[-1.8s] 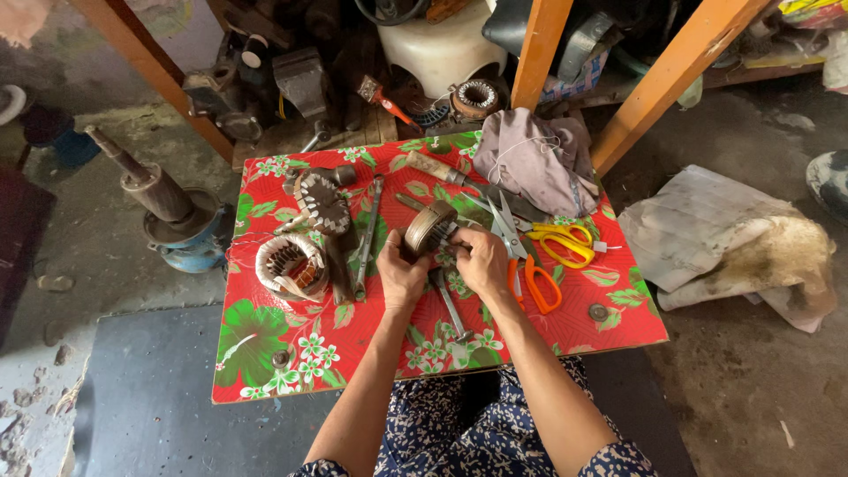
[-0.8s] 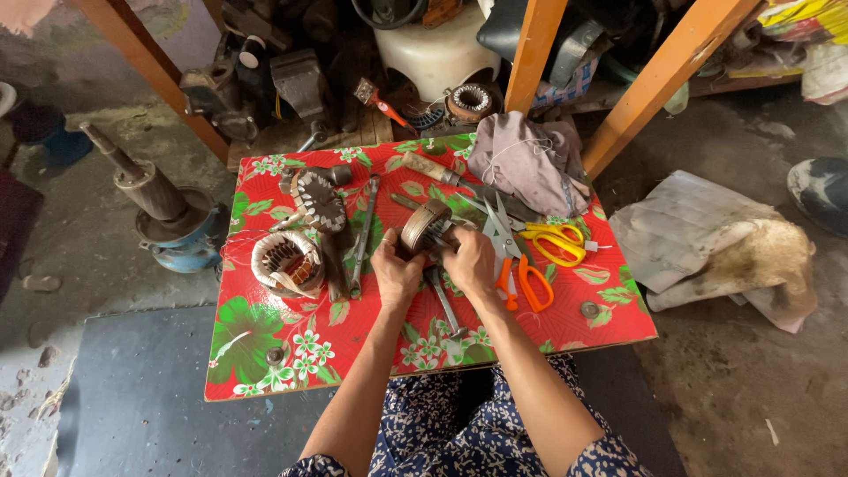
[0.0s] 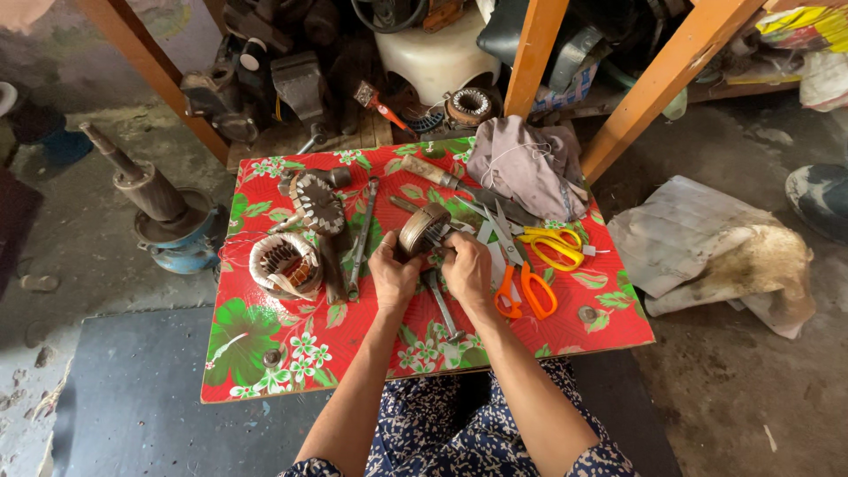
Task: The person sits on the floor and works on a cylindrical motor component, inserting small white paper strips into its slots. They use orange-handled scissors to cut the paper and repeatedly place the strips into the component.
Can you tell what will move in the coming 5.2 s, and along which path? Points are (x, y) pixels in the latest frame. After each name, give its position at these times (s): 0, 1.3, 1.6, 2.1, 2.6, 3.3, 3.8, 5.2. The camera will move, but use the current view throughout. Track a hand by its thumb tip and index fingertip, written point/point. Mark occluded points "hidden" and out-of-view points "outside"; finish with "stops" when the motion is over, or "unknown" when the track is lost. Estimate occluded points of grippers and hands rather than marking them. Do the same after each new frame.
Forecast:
left hand: (420, 255)/(412, 237) (421, 254)/(407, 241) (422, 254)/(408, 242) (420, 255)/(408, 243) (421, 255)/(407, 240) (463, 275)/(433, 259) (443, 315)/(446, 261) (476, 219)/(451, 181)
right hand: (450, 251)/(448, 248) (437, 251)/(456, 251) (451, 250)/(456, 245) (451, 248)/(458, 244) (446, 251)/(459, 247) (435, 252)/(456, 249) (424, 257)/(451, 229) (414, 267)/(424, 221)

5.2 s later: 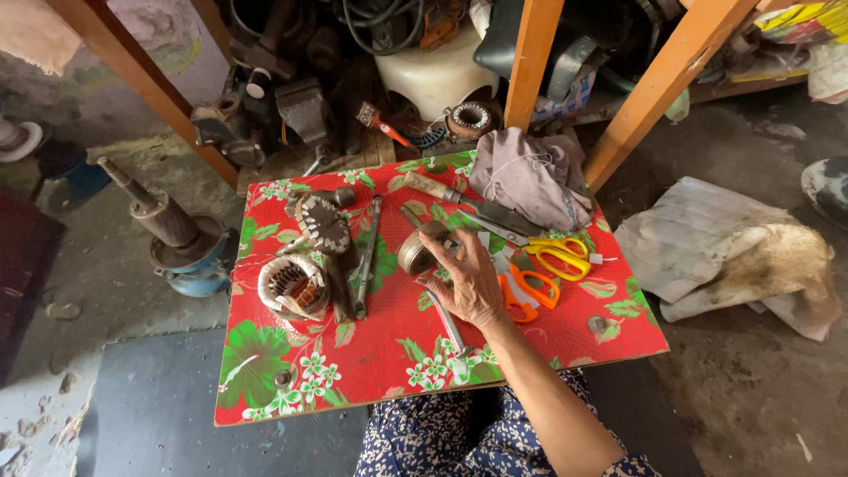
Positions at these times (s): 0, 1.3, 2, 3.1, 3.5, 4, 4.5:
orange-handled scissors: (517, 280) (517, 280) (517, 280) (517, 280) (517, 280) (498, 323) (504, 330)
small white paper strip: hidden (487, 237) (478, 235) (440, 246) (450, 243) (455, 241) (446, 223)
left hand: (474, 230)/(446, 194) (426, 282)/(397, 239) (432, 280)/(381, 232) (421, 248)/(427, 249) (436, 248)/(433, 245) (441, 242)/(438, 240) (434, 215)/(437, 218)
right hand: (415, 280)/(423, 234) (482, 232)/(487, 226) (474, 234)/(489, 230) (447, 241)/(449, 242) (462, 252)/(465, 243) (509, 326)/(508, 296) (510, 329)/(514, 294)

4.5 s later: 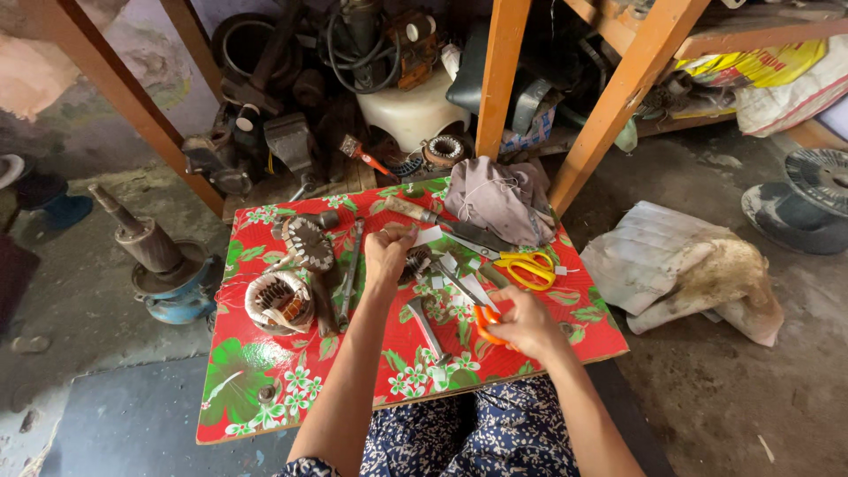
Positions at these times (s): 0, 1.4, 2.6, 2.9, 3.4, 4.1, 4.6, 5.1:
orange-handled scissors: (477, 303) (453, 298) (453, 297) (453, 299) (453, 300) (457, 299) (476, 286) (483, 275)
small white paper strip: (428, 236) (433, 241) (433, 241) (434, 242) (434, 242) (430, 244) (425, 247) (425, 253)
left hand: (417, 228)/(419, 232) (422, 235)/(419, 238) (422, 235)/(418, 239) (422, 237)/(418, 238) (424, 235)/(418, 238) (426, 234)/(419, 236) (423, 237)/(421, 237) (420, 252)/(423, 249)
right hand: (487, 329)/(490, 299) (449, 313)/(449, 305) (449, 315)/(451, 303) (450, 320)/(453, 308) (450, 326)/(454, 309) (453, 326)/(455, 309) (473, 312)/(486, 301) (428, 266)/(430, 243)

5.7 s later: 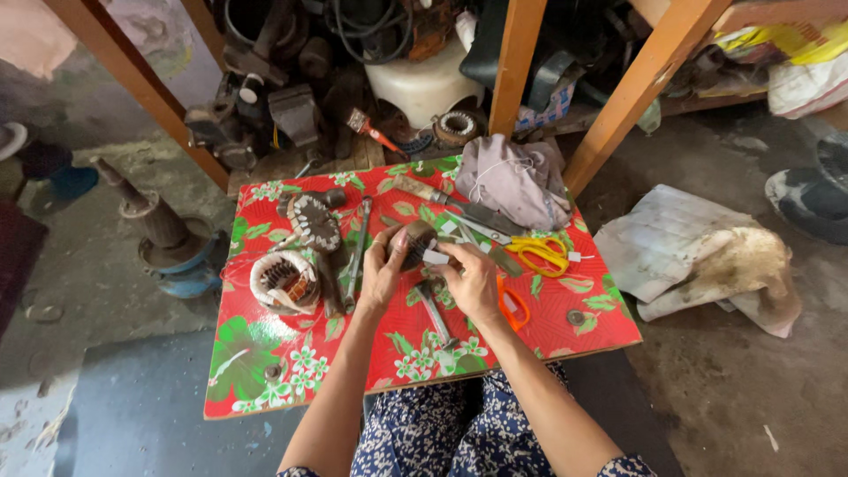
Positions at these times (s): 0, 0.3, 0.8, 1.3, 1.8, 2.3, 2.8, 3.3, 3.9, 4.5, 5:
small white paper strip: (436, 257) (435, 255) (435, 247) (435, 240) (436, 239) (436, 236) (435, 238) (435, 239) stops
left hand: (404, 240)/(404, 227) (397, 246)/(403, 243) (406, 243)/(408, 249) (407, 241)/(404, 251) (403, 236)/(401, 249) (407, 239)/(410, 244) (403, 238)/(411, 235) (402, 238)/(409, 234) stops

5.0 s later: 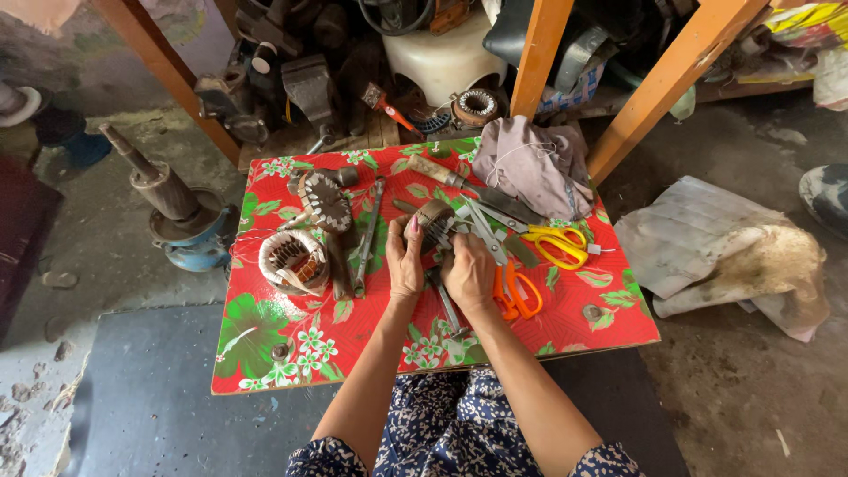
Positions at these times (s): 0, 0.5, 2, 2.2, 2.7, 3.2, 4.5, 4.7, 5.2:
left hand: (416, 223)/(418, 222) (413, 223)/(404, 212) (415, 223)/(405, 209) (416, 226)/(405, 204) (416, 226)/(403, 206) (415, 225)/(403, 211) (417, 223)/(421, 234) (425, 225)/(421, 223) (435, 228)/(416, 215)
right hand: (456, 256)/(457, 247) (454, 254)/(456, 245) (452, 261)/(455, 249) (452, 263)/(453, 247) (450, 266)/(450, 249) (450, 262)/(452, 249) (449, 275)/(448, 252) stops

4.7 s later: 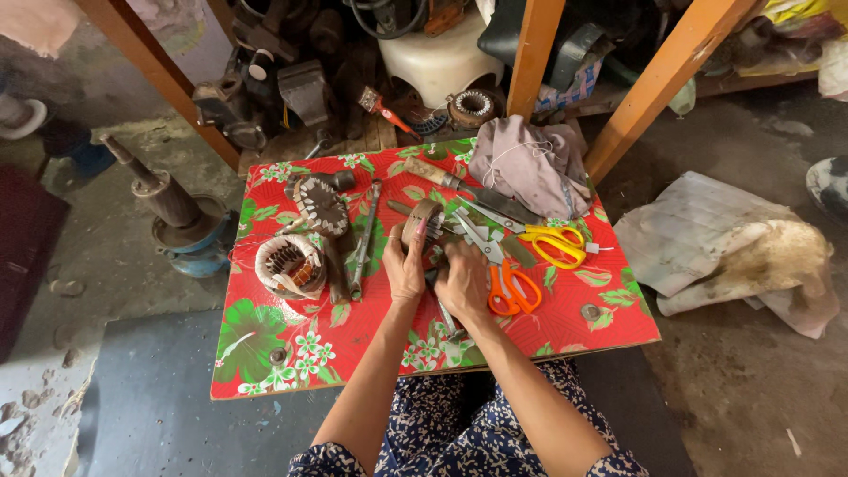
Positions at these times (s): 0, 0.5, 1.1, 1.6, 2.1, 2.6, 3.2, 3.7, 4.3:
left hand: (419, 227)/(415, 225) (429, 230)/(410, 218) (421, 243)/(417, 222) stops
right hand: (447, 272)/(446, 251) (444, 273)/(445, 251) (445, 272)/(442, 252) (445, 266)/(440, 241) (444, 266)/(440, 239) (445, 262)/(442, 235) (448, 258)/(450, 237) (450, 244)/(452, 237) (450, 245)/(449, 234)

